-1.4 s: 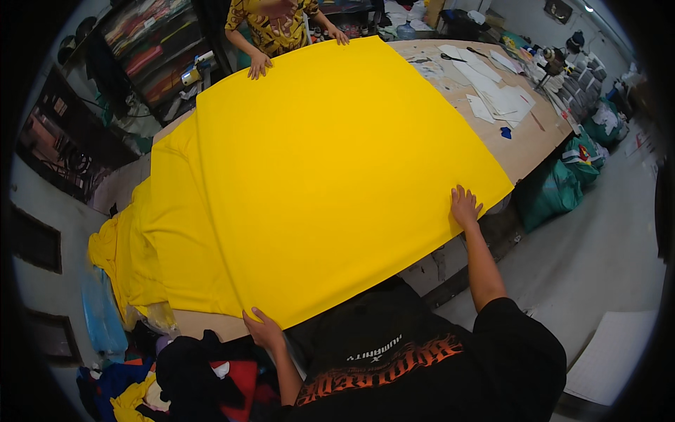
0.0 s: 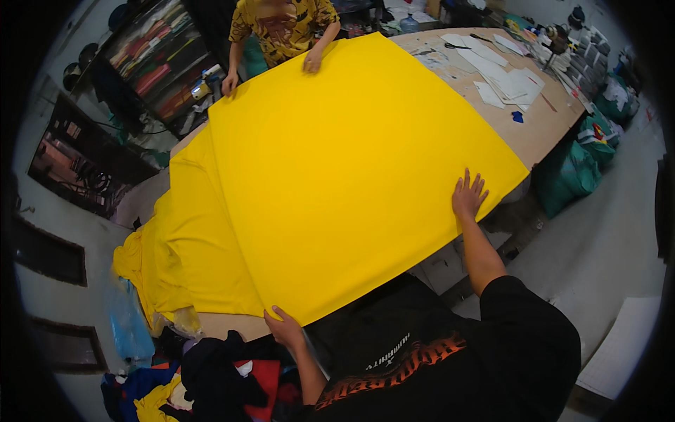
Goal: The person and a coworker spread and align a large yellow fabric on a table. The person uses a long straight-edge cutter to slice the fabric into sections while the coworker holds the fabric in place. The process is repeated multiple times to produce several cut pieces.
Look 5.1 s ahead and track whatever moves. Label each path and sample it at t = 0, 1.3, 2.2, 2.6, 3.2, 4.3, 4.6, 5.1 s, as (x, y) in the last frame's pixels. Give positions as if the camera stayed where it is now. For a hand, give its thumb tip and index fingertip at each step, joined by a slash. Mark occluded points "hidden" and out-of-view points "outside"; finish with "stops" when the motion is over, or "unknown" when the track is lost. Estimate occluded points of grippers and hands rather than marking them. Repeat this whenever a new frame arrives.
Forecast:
large yellow fabric: (343, 179) (328, 184) stops
long metal cutter rail: hidden hidden (221, 244) (221, 244) (221, 244) (221, 244) (221, 244) (251, 269)
left hand: (274, 308)/(265, 312) (274, 307)/(261, 308) (331, 260)/(313, 248) (331, 259)/(313, 248) (264, 304)/(257, 304) (271, 175)/(286, 164) (315, 254)/(316, 245) (294, 358)/(308, 362)

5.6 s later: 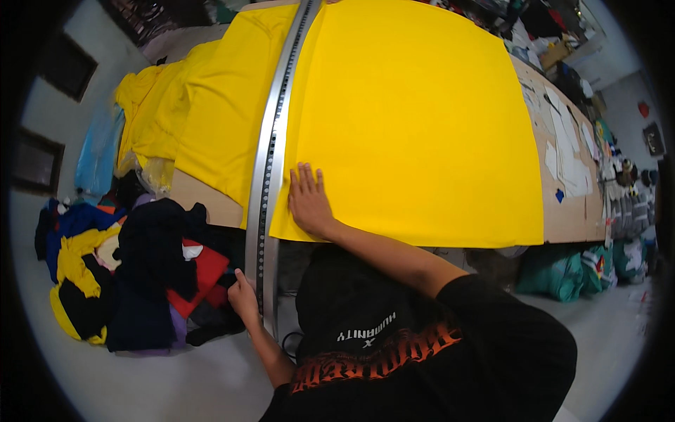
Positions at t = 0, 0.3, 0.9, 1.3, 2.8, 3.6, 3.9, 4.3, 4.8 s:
large yellow fabric: (390, 127) (390, 127) (390, 127) (228, 87) (389, 78) (453, 133) (460, 135) (475, 144) (463, 146)
long metal cutter rail: (270, 153) (275, 141) (287, 238) stops
left hand: (237, 270)/(249, 287) (231, 269)/(244, 287) (232, 221)/(231, 231) (241, 179)/(238, 182) (380, 107)/(377, 102) (364, 173)/(359, 173) (347, 179)/(346, 178) (351, 161)/(337, 161) (345, 220)/(344, 215)
right hand: (294, 202)/(295, 178) (281, 226)/(274, 210) (376, 163)/(377, 148) (467, 219)/(470, 209) (595, 206)/(601, 194) (526, 220)/(528, 222) (519, 221)/(526, 218) (552, 220)/(545, 221) (545, 239)/(540, 239)

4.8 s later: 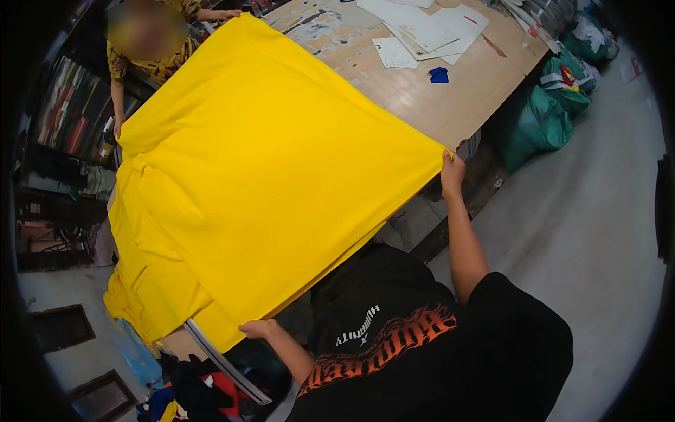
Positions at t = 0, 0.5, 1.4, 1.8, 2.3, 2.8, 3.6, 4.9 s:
large yellow fabric: (269, 174) (262, 176) (277, 192) (268, 190) (255, 194) (250, 198) (228, 189) (218, 198)
left hand: (235, 324)/(241, 314) (185, 333)/(195, 323) (234, 345)/(241, 340) (237, 343)/(246, 338) (240, 337)/(246, 335) (240, 339)/(249, 336) (270, 264)/(251, 253) (182, 309)/(191, 304)
right hand: (445, 150)/(442, 152) (444, 127)/(442, 126) (444, 148)/(449, 151) (443, 154)/(448, 156) (442, 155)/(446, 157) (442, 152)/(447, 154) (431, 160)/(445, 151) unknown

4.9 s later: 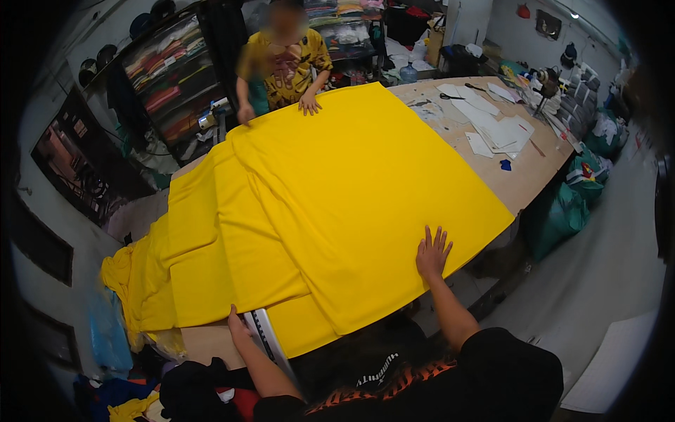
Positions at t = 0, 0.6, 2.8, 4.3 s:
large yellow fabric: (343, 206) (326, 222) (324, 232) (327, 220)
left hand: (230, 302)/(241, 304) (202, 328)/(210, 325) (241, 370)/(236, 365) (326, 296)/(312, 281)

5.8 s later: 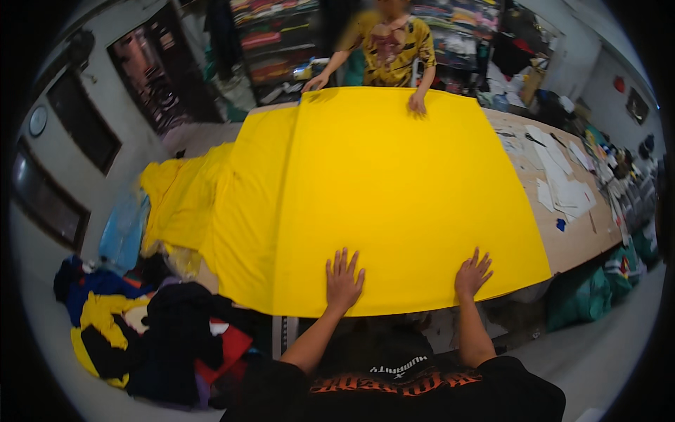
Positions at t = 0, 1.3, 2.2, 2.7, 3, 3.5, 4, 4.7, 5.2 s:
electric fabric cutter head: (301, 79) (301, 79) (301, 79) (265, 362) (267, 366) (267, 197) (307, 71) stops
long metal cutter rail: (284, 334) (284, 334) (284, 334) (284, 334) (284, 334) (284, 334) (284, 334) (282, 232) (286, 226)
left hand: (362, 273)/(355, 254) (363, 272)/(355, 253) (255, 288)/(266, 291) (247, 390)/(255, 386) (248, 391)/(253, 386) (263, 217)/(270, 216) (391, 267)/(398, 260) (263, 333)/(275, 350) (253, 334)/(269, 350)

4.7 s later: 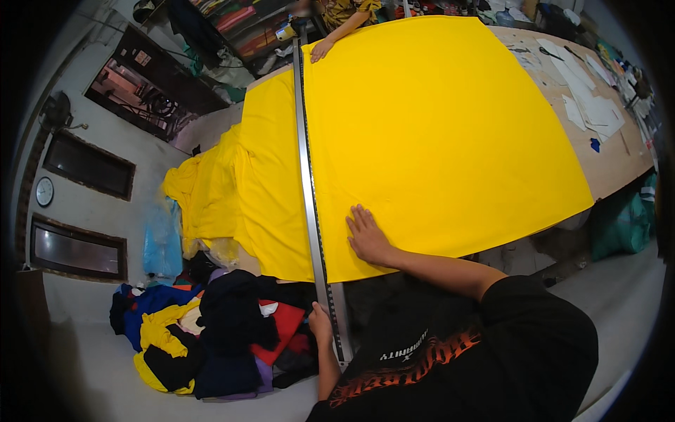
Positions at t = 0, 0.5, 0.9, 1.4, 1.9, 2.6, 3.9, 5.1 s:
large yellow fabric: (406, 148) (406, 148) (406, 148) (257, 180) (272, 148) (392, 121) (458, 135) (467, 121)
long metal cutter rail: (309, 195) (313, 191) (317, 191) (401, 286) stops
left hand: (313, 301)/(327, 315) (302, 304)/(321, 316) (312, 298)/(323, 310) (306, 253)/(302, 263) (306, 188)/(316, 192) (466, 197)/(473, 193) (411, 214)/(412, 209) (359, 178)/(350, 188)
right hand: (352, 238)/(351, 217) (337, 269)/(329, 254) (426, 231)/(425, 213) (439, 222)/(444, 199) (468, 214)/(462, 203) (515, 182)/(510, 187) (557, 207)/(567, 192) (593, 162)/(589, 164)

